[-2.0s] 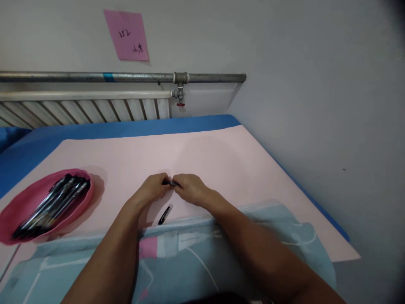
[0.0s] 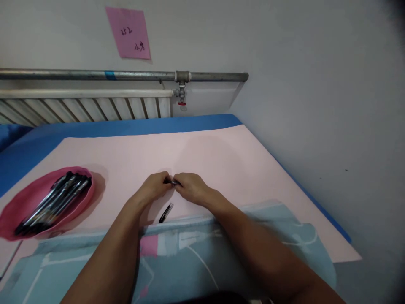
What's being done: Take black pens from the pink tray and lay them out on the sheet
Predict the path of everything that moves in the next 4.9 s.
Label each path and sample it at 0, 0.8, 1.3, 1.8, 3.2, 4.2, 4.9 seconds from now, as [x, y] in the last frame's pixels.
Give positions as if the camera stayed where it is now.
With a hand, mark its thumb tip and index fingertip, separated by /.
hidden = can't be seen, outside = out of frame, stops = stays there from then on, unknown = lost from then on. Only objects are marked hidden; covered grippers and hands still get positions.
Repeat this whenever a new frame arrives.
black pen with clear barrel: [174, 183] [174, 183] [174, 182] [175, 182] [175, 178] [173, 176] [173, 173]
left hand: [170, 185]/[171, 185] [170, 185]/[171, 185] [171, 185]/[171, 185] [171, 185]/[171, 184] [169, 172]/[165, 174] [169, 169]/[164, 171] [166, 165]/[166, 165]
right hand: [178, 185]/[175, 185] [177, 185]/[175, 185] [177, 185]/[176, 186] [176, 185]/[175, 185] [175, 181]/[174, 180] [172, 179]/[173, 182] [175, 175]/[173, 181]

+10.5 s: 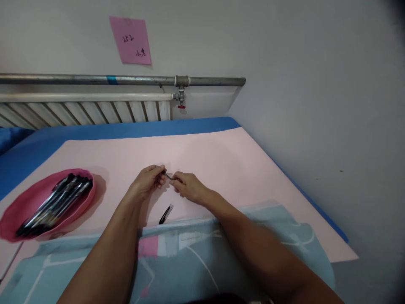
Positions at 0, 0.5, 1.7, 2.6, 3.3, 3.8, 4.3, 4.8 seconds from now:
black pen with clear barrel: [171, 178] [173, 178] [171, 180] [172, 180] [173, 182] [174, 181] [174, 182] [188, 169]
left hand: [167, 165]/[165, 170] [171, 168]/[168, 173] [167, 167]/[164, 172] [169, 171]/[167, 176] [170, 173]/[169, 179] [165, 170]/[165, 172] [171, 173]/[171, 175] [171, 200]/[170, 198]
right hand: [172, 182]/[173, 185] [170, 181]/[172, 185] [171, 183]/[173, 187] [173, 183]/[173, 186] [173, 185]/[172, 187] [172, 185]/[172, 187] [173, 184]/[169, 185] [186, 169]/[186, 173]

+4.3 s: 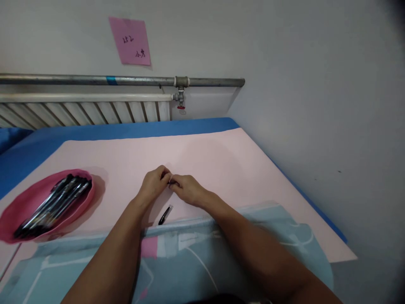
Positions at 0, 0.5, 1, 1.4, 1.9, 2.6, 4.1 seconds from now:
black pen with clear barrel: [174, 182] [188, 170] [183, 170] [179, 173] stops
left hand: [170, 174]/[171, 175] [171, 201]/[170, 199] [166, 173]/[169, 166] [160, 166]/[160, 159] [165, 168]/[163, 162] [160, 160]/[161, 159] [169, 163]/[168, 166]
right hand: [172, 185]/[169, 186] [186, 170]/[186, 174] [182, 172]/[180, 175] [179, 174]/[178, 177] [181, 178]/[180, 182] [176, 178]/[175, 182] [176, 175]/[175, 178]

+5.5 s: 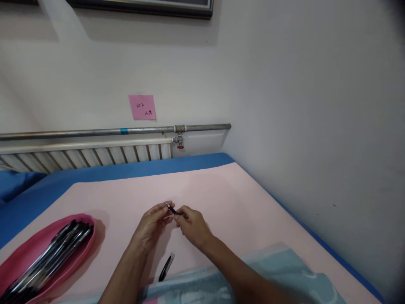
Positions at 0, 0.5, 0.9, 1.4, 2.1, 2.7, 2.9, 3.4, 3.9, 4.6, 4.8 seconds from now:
black pen with clear barrel: [179, 215] [179, 216] [179, 217] [179, 225] [168, 228] [156, 233] [157, 231] [167, 233] [169, 233] [171, 232] [170, 235]
black and clear pen cap: [166, 268] [166, 268] [166, 268] [166, 268] [166, 268] [163, 257] [172, 241] hidden hidden hidden hidden
left hand: [170, 204]/[170, 202] [170, 204]/[171, 204] [170, 205]/[168, 209] [168, 204]/[170, 207] [163, 203]/[163, 210] [158, 204]/[158, 208] [158, 205]/[160, 208] [162, 205]/[168, 205] [161, 202]/[162, 211] [162, 205]/[167, 205] [163, 204]/[163, 212]
right hand: [176, 216]/[175, 220] [176, 217]/[175, 220] [174, 219]/[174, 221] [172, 218]/[175, 217] [171, 221]/[169, 231] [168, 260]/[167, 256] [175, 244]/[175, 242] [168, 224]/[162, 232] [165, 226]/[168, 232] [167, 227]/[165, 230] [166, 230]/[167, 231]

